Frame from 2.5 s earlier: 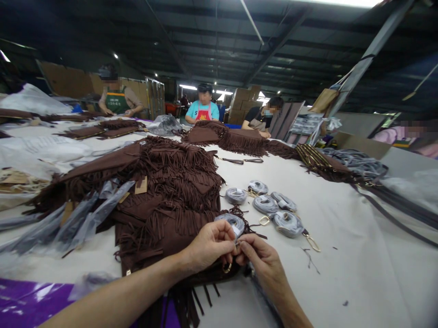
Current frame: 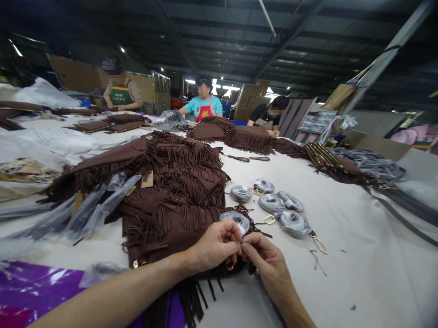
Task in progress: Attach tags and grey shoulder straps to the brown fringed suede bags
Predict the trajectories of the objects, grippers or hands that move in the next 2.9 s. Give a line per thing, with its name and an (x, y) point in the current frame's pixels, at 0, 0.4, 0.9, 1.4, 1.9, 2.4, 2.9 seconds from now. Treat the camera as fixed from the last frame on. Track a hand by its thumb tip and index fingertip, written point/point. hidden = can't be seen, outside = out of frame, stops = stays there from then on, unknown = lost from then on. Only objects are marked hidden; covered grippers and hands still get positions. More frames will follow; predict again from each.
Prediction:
brown fringed suede bag: (192, 244) (191, 244) (198, 242) (189, 245) (188, 245) (193, 241) (211, 246)
coiled grey shoulder strap: (235, 222) (236, 223) (233, 226) (242, 266) (217, 273) (231, 269) hidden
left hand: (244, 250)/(239, 242) (243, 251)/(237, 241) (194, 257)/(197, 260) (205, 214)/(201, 219) (203, 206)/(199, 214) (192, 217)/(196, 221) (189, 263)/(190, 262)
right hand: (243, 243)/(243, 250) (240, 248)/(241, 258) (254, 231)/(237, 229) (253, 284)/(247, 269) (231, 295)/(226, 281) (242, 296)/(238, 276) (246, 272)/(234, 266)

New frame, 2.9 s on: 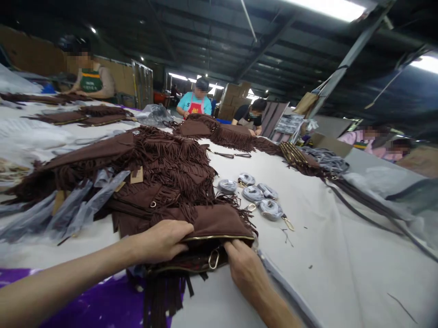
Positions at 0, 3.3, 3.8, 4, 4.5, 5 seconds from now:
brown fringed suede bag: (202, 232) hidden hidden hidden (194, 240) (194, 240)
brown cardboard tag with string: hidden hidden hidden outside (195, 196) (276, 198)
left hand: (184, 247)/(185, 247) outside unknown

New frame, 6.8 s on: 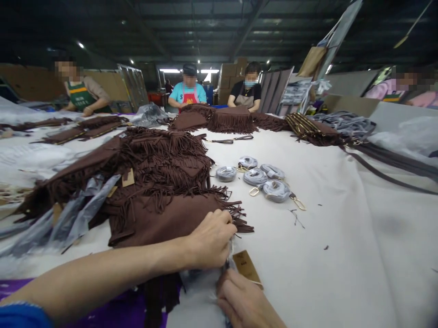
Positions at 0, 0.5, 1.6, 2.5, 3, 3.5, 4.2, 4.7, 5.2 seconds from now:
brown fringed suede bag: (174, 223) (174, 226) (176, 234) (178, 234) (177, 234) (177, 232) (172, 227) stops
brown cardboard tag with string: (246, 268) hidden hidden hidden hidden hidden (239, 259) stops
left hand: (226, 244)/(231, 243) (228, 246)/(226, 247) (215, 277)/(219, 284) (214, 276)/(220, 287) (214, 273)/(221, 283) (225, 256)/(225, 260) (221, 230)/(224, 236) (228, 241)/(226, 246) (229, 237)/(227, 244)
right hand: (224, 297)/(221, 307) (243, 251)/(242, 262) (235, 272)/(231, 281) (241, 260)/(241, 274) (237, 256)/(238, 271) (235, 256)/(236, 268) (235, 242)/(232, 245) (230, 232)/(232, 237) (230, 233)/(233, 232)

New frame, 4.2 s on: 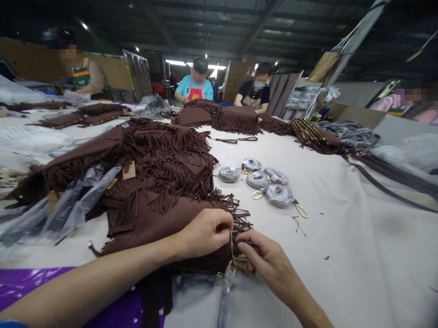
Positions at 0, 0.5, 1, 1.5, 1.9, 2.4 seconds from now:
brown cardboard tag with string: (242, 264) (245, 263) (244, 263) (242, 264) (251, 255) (241, 238)
left hand: (225, 233)/(228, 239) (231, 245)/(229, 250) (233, 241)/(230, 247) (228, 237)/(229, 235) (229, 236)/(225, 232) (252, 255)/(249, 239)
right hand: (239, 246)/(235, 249) (234, 236)/(235, 241) (235, 237)/(236, 235) (244, 258)/(240, 254) (254, 246)/(255, 240) (248, 235)/(244, 230)

